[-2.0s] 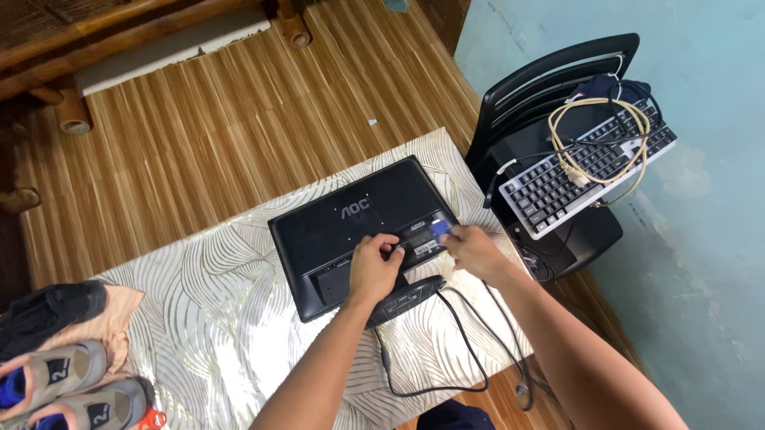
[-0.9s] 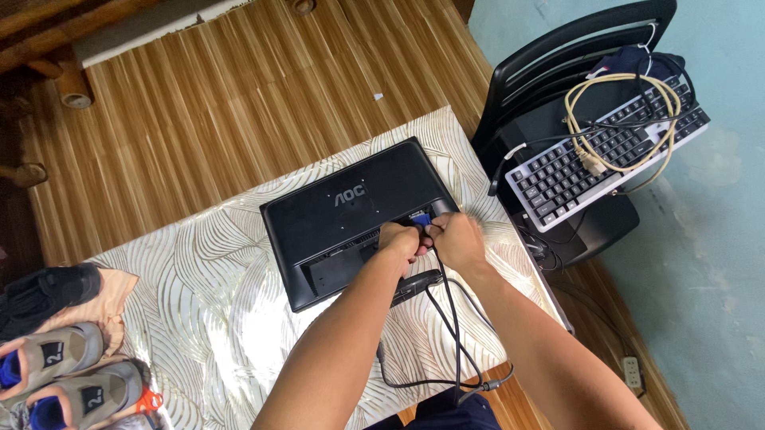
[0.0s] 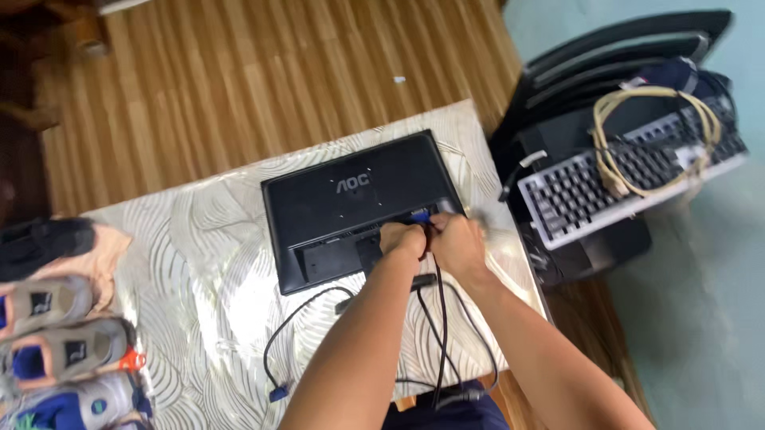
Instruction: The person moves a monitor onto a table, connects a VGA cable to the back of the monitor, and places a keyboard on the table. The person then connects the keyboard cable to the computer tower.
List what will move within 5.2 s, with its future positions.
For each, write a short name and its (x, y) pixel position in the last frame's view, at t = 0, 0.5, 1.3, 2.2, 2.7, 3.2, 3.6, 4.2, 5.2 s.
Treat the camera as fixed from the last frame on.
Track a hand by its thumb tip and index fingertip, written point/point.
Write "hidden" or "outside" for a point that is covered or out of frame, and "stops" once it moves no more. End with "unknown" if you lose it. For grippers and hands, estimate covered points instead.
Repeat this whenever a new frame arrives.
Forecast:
black VGA cable with blue plugs: (442, 322) (439, 317) (440, 317) (440, 320) (442, 344) (441, 309) (446, 317) stops
left hand: (422, 228)/(415, 235) (415, 227)/(407, 233) (413, 222)/(407, 229) (410, 233)/(410, 229) (430, 279)/(431, 271) (441, 314)/(429, 308) (429, 295)/(423, 284) (427, 286)/(411, 272) (428, 279)/(414, 273)

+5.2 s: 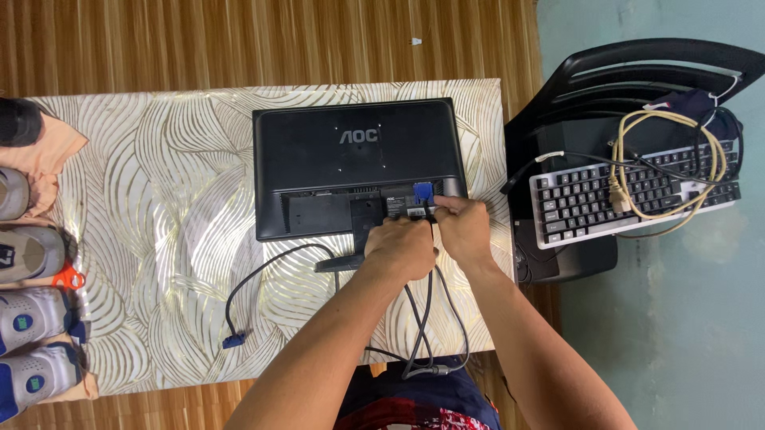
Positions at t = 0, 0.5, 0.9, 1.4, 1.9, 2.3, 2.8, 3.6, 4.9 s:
black VGA cable with blue plugs: (429, 299) (432, 298) (433, 296) (421, 300) (422, 298) (419, 287) (420, 285) (422, 283) (404, 286)
left hand: (433, 254)/(417, 245) (433, 251)/(423, 239) (417, 208)/(397, 200) (415, 213)/(393, 198) (415, 209)/(394, 199) (409, 205)/(390, 196) (414, 199)/(406, 201) (413, 202)/(396, 196) (473, 222)/(474, 218)
right hand: (440, 208)/(438, 197) (435, 205)/(439, 200) (439, 207)/(442, 200) (445, 206)/(450, 193) (445, 206)/(447, 191) (447, 203)/(446, 185) (449, 205)/(448, 186) (451, 201)/(449, 183) (443, 191)/(433, 180)

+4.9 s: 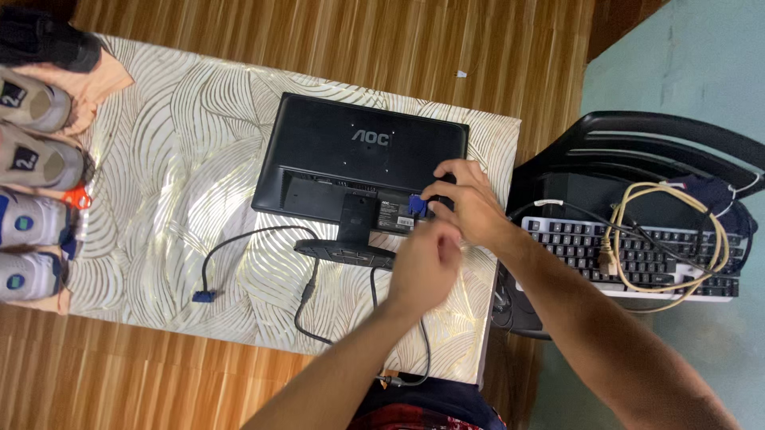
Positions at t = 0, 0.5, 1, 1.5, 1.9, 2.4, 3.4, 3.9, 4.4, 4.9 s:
black VGA cable with blue plugs: (374, 293) (390, 308) (388, 315) (385, 315) (385, 315) (385, 319) (390, 303) (390, 306) stops
left hand: (453, 244)/(455, 241) (453, 283)/(445, 269) (452, 292)/(446, 277) (445, 295)/(439, 280) (444, 293)/(438, 279) (438, 294)/(434, 280) (390, 210)/(397, 195) (396, 215)/(423, 204) stops
right hand: (434, 210)/(426, 197) (424, 209)/(405, 215) (403, 225)/(403, 220) (401, 219)/(398, 212) (426, 218)/(401, 218) (434, 229)/(408, 225) (417, 224)/(422, 220) (416, 225)/(420, 223) stops

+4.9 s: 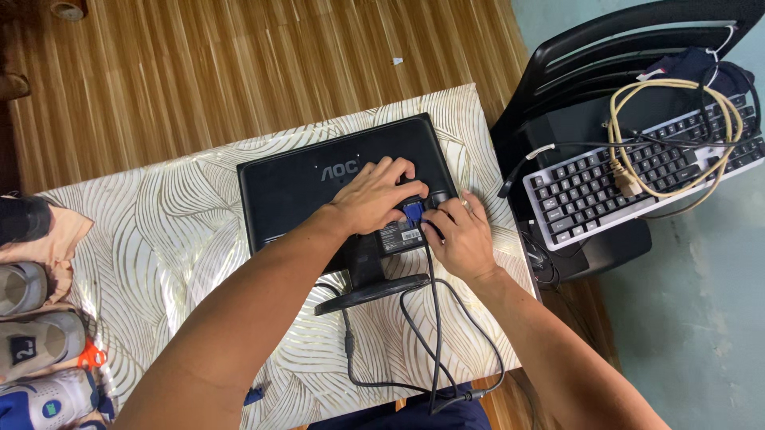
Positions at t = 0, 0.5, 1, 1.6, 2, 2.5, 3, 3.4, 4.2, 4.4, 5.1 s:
black VGA cable with blue plugs: (438, 313) (437, 313) (434, 314) (433, 312) (430, 310) (432, 311) (434, 316) (439, 314) (440, 315) (438, 316) (427, 302)
left hand: (400, 222)/(423, 196) (400, 221)/(422, 195) (401, 237)/(384, 221) (406, 230)/(392, 217) (406, 225)/(395, 222) (406, 224)/(398, 221) (392, 223)/(391, 220) (355, 230)/(359, 219) (399, 228)/(397, 225) (401, 222)/(399, 225) (410, 214)/(390, 216)
right hand: (424, 225)/(427, 217) (422, 221)/(425, 217) (420, 222)/(425, 216) (426, 221)/(424, 214) (426, 222)/(425, 214) (424, 223)/(427, 214) (410, 233)/(418, 228) (402, 224)/(415, 220) (436, 221)/(439, 223) (449, 227)/(452, 218) (461, 213)/(462, 196)

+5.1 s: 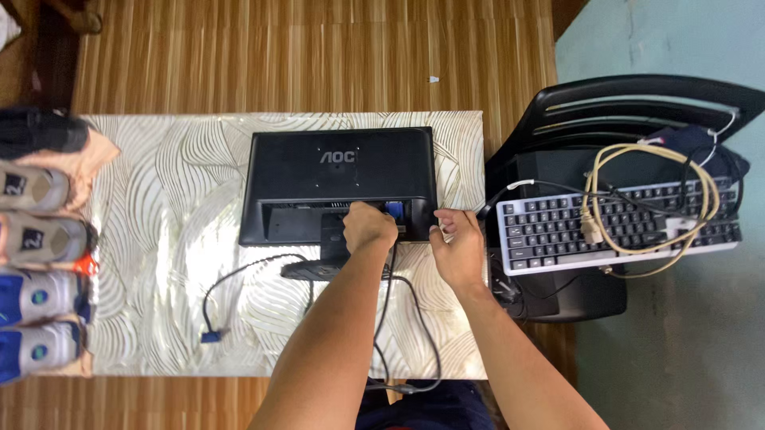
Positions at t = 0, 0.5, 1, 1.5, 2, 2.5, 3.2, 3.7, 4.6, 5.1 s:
black AOC monitor: (339, 186) (334, 182) (331, 189) (330, 191) (348, 202) stops
black VGA cable with blue plugs: (385, 305) (367, 312) (367, 312) (367, 312) (367, 312) (367, 312) (334, 361) (333, 366) (344, 373) (347, 371)
left hand: (388, 217)/(371, 214) (344, 253)/(315, 251) (323, 246)/(272, 281) (297, 258)/(246, 263) (283, 247)/(235, 226) (284, 237)/(236, 216) (348, 260)/(348, 258) (350, 269)/(350, 260) (349, 266)/(352, 262) (350, 264)/(350, 255)
right hand: (434, 227)/(439, 212) (433, 180)/(435, 177) (419, 161)/(425, 170) (413, 187)/(431, 195) (421, 237)/(431, 246) (424, 249)/(430, 257) (411, 259)/(421, 245) (416, 250)/(424, 236) stops

